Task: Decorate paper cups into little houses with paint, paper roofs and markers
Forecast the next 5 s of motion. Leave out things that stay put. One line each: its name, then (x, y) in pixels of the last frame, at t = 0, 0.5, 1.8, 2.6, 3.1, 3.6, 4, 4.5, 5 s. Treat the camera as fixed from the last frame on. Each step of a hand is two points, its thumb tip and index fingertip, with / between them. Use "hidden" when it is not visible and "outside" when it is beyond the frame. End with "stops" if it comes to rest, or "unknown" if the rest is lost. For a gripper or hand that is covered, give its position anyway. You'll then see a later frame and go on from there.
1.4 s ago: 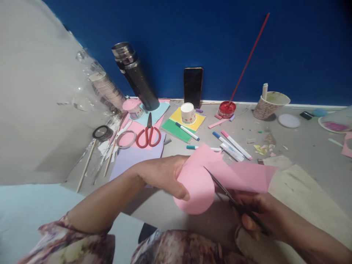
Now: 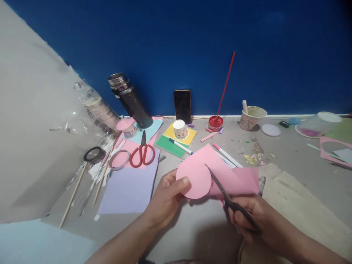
black-handled scissors: (230, 202) (230, 202) (232, 205) (233, 207) (259, 199) (284, 191) (239, 200) (230, 203) (231, 204)
pink paper circle: (194, 178) (194, 182) (195, 186) (194, 187) (179, 168) (165, 210) (192, 180) (186, 181) (190, 187)
pink paper sheet with curved cutouts: (231, 177) (232, 178) (236, 183) (236, 184) (217, 174) (210, 189) (213, 180) (209, 175) (212, 175)
left hand: (192, 176)/(196, 175) (199, 176)/(196, 182) (200, 179)/(199, 184) (200, 181)/(196, 188) (182, 164)/(174, 175) (171, 211)/(169, 210) (196, 179)/(195, 177) (190, 179)/(193, 176) (194, 185)/(198, 180)
right hand: (229, 217)/(240, 230) (230, 216)/(241, 230) (231, 216)/(240, 233) (232, 219)/(240, 239) unknown

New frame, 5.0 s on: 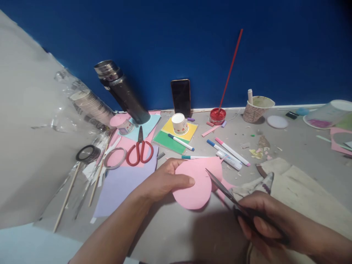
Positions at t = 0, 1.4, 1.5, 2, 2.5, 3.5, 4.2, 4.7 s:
black-handled scissors: (239, 205) (236, 208) (237, 209) (236, 210) (237, 213) (236, 217) stops
pink paper circle: (193, 187) (193, 192) (193, 192) (193, 196) (193, 199) (190, 208) (190, 210) (189, 211)
left hand: (197, 185)/(202, 179) (197, 191)/(198, 186) (196, 192)/(198, 187) (197, 195)/(199, 192) (196, 201)/(197, 195) (195, 211)/(197, 200) (194, 214)/(196, 205) (194, 214)/(192, 205)
right hand: (254, 222)/(250, 242) (246, 224)/(255, 242) (248, 224)/(254, 243) (247, 228)/(252, 245) (252, 236)/(253, 249) (247, 239)/(254, 255) (244, 246)/(254, 255) (241, 254)/(254, 259)

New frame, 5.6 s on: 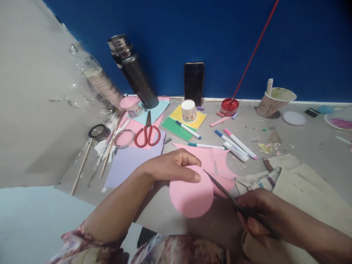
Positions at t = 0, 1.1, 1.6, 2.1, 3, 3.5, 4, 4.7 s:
pink paper circle: (191, 193) (189, 199) (189, 200) (189, 201) (193, 187) (191, 189) (191, 192) (191, 194)
left hand: (205, 183)/(189, 181) (200, 191)/(193, 188) unknown
right hand: (235, 218)/(246, 237) (239, 232)/(246, 242) (237, 220)/(244, 243) (234, 218)/(245, 243) (232, 219)/(249, 231) (231, 216)/(244, 234) (234, 213)/(243, 235) (237, 216)/(244, 237)

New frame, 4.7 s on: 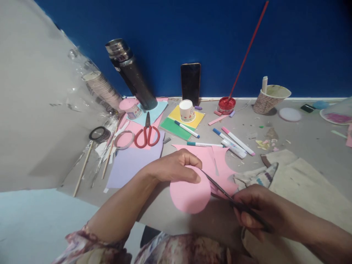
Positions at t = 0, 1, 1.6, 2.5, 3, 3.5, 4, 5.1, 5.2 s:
black-handled scissors: (233, 202) (252, 163) (258, 159) (264, 154) (259, 166) (252, 176) (252, 172) (247, 165) (246, 165)
pink paper circle: (190, 191) (207, 152) (210, 165) (225, 178) (221, 172) (222, 176) (225, 171) stops
pink paper sheet with curved cutouts: (212, 161) (228, 153) (229, 154) (209, 140) stops
left hand: (202, 184)/(189, 180) (204, 149)/(199, 149) (209, 157)/(199, 154) (224, 171)/(209, 173) (223, 162)/(209, 165) (229, 169)/(218, 169) (241, 188)/(231, 176) (235, 177)/(226, 178) (235, 178)/(226, 178)
right hand: (236, 211)/(243, 231) (247, 171)/(238, 176) (245, 168)/(242, 169) (246, 166)/(246, 157) (238, 171)/(242, 159) (240, 184)/(234, 167) (237, 176)/(242, 175) (233, 179)/(237, 172) (233, 179)/(239, 174)

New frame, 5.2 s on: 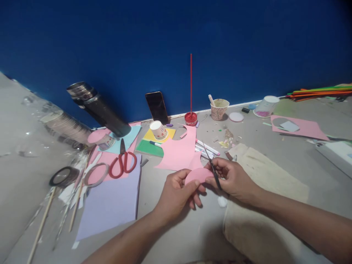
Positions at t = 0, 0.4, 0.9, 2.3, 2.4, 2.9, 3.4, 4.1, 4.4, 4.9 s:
black-handled scissors: (212, 166) (212, 166) (209, 168) (205, 175) (205, 174) (208, 174) (212, 173) (220, 162) (216, 168) (208, 186)
pink paper circle: (199, 176) (199, 176) (198, 179) (200, 181) (201, 181) (198, 181) (201, 177) (203, 180) (177, 159) (174, 158)
left hand: (204, 180)/(200, 183) (204, 180)/(201, 184) (202, 182)/(201, 186) (200, 188)/(200, 175) (201, 189)/(200, 175) (201, 190)/(198, 178) (197, 175)/(200, 183) (200, 180)/(196, 184) (174, 162)/(173, 166) (171, 161)/(167, 165)
right hand: (204, 181)/(210, 175) (205, 181)/(211, 176) (206, 184)/(210, 179) (206, 188)/(211, 184) (206, 188)/(212, 183) (206, 190)/(211, 183) (208, 186)/(211, 180) (204, 175)/(211, 166) (207, 175)/(206, 178) (200, 204)/(206, 204)

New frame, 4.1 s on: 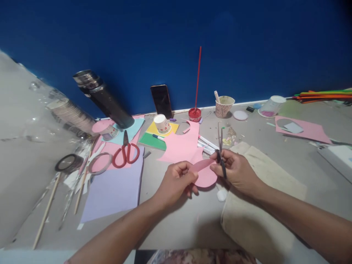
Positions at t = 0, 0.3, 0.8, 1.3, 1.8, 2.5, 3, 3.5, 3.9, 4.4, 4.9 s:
black-handled scissors: (222, 157) (217, 162) (205, 179) (205, 178) (204, 178) (205, 180) (204, 182) (205, 183) stops
pink paper circle: (203, 173) (180, 152) (176, 151) (181, 155) (181, 155) (180, 157) (180, 160) (180, 161) stops
left hand: (201, 173)/(197, 177) (177, 155)/(175, 159) (173, 153)/(170, 157) (177, 156)/(175, 159) (179, 155)/(177, 158) (180, 155)/(186, 156) (181, 158)/(186, 160) (181, 158)/(187, 160) (180, 161)/(184, 164) (178, 164)/(183, 165) (177, 165)/(181, 166)
right hand: (206, 169)/(212, 161) (208, 168)/(207, 172) (200, 195)/(206, 197) (203, 194)/(207, 199) (200, 193)/(213, 200) (201, 196)/(215, 203) (202, 199)/(216, 204) (205, 198)/(220, 204) (204, 198)/(217, 206) (206, 200)/(213, 206) (206, 199)/(214, 205)

